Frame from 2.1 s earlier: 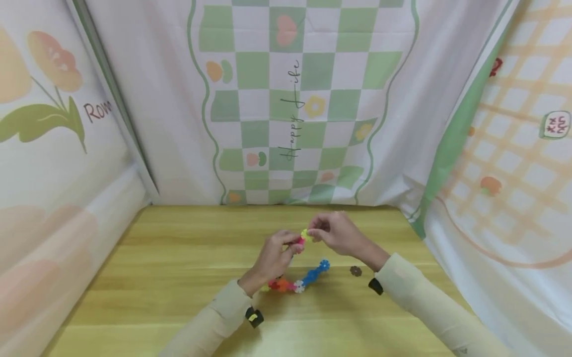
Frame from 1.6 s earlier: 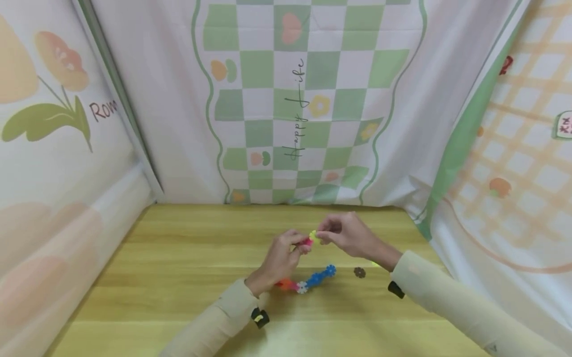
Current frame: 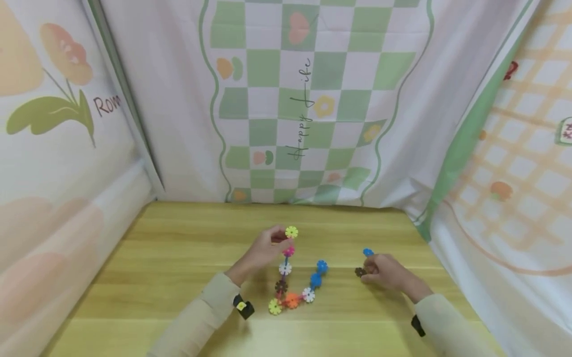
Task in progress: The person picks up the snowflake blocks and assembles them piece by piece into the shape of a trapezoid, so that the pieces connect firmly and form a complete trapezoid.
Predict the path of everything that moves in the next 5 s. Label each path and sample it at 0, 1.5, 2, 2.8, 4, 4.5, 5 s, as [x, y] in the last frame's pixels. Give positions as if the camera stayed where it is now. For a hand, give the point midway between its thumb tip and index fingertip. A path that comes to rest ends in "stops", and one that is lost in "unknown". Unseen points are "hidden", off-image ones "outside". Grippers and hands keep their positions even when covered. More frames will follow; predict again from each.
brown snowflake block: [360, 272] [297, 243] [289, 243] stops
blue snowflake block: [367, 252] [367, 252] [367, 252] [367, 252] [368, 251] [349, 252] [309, 247]
right hand: [376, 276] [312, 247] [303, 247] [303, 245] [379, 254] [361, 252] [324, 248]

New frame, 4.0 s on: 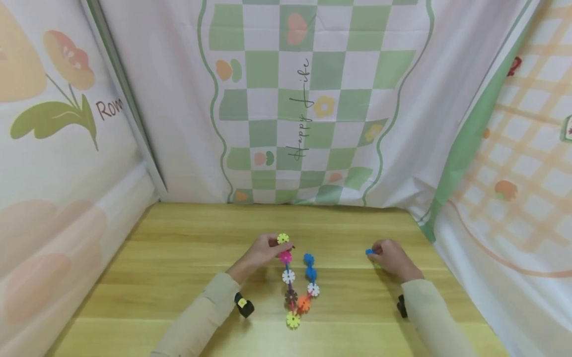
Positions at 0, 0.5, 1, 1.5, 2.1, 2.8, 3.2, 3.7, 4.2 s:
multicolored snowflake block assembly: [295, 287] [296, 287] [295, 287] [295, 287] [300, 286] [311, 283] stops
blue snowflake block: [370, 252] [350, 253] [310, 248] [301, 247] [300, 247] [300, 251] stops
yellow snowflake block: [380, 263] [380, 263] [380, 263] [380, 263] [380, 263] [380, 263] [380, 263] [379, 263] [354, 261]
right hand: [381, 255] [363, 253] [324, 249] [314, 248] [313, 247] [313, 249] [358, 242] [393, 263] [368, 260]

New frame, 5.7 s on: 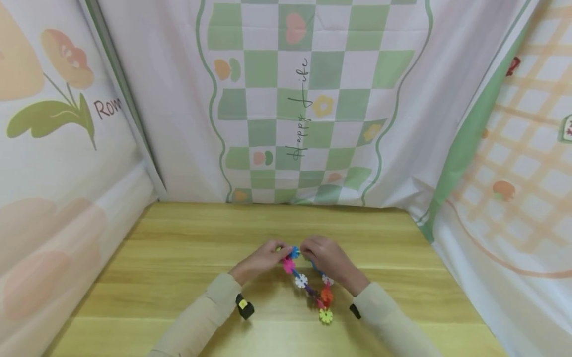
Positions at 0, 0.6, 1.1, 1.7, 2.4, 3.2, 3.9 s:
multicolored snowflake block assembly: [308, 283] [306, 282] [302, 288] [300, 293] [301, 291] [303, 286] [301, 283]
yellow snowflake block: [278, 249] [275, 250] [271, 260] [266, 274] [266, 273] hidden hidden
blue snowflake block: [294, 252] [290, 252] [284, 258] [281, 261] [281, 259] stops
yellow snowflake block: [302, 252] [299, 253] [294, 261] [292, 262] [291, 260] [291, 257] [286, 256]
left hand: [305, 252] [305, 255] [304, 264] [302, 264] [302, 263] [305, 260] [299, 258]
right hand: [313, 252] [322, 257] [311, 261] [310, 264] [310, 262] [311, 258] [337, 276]

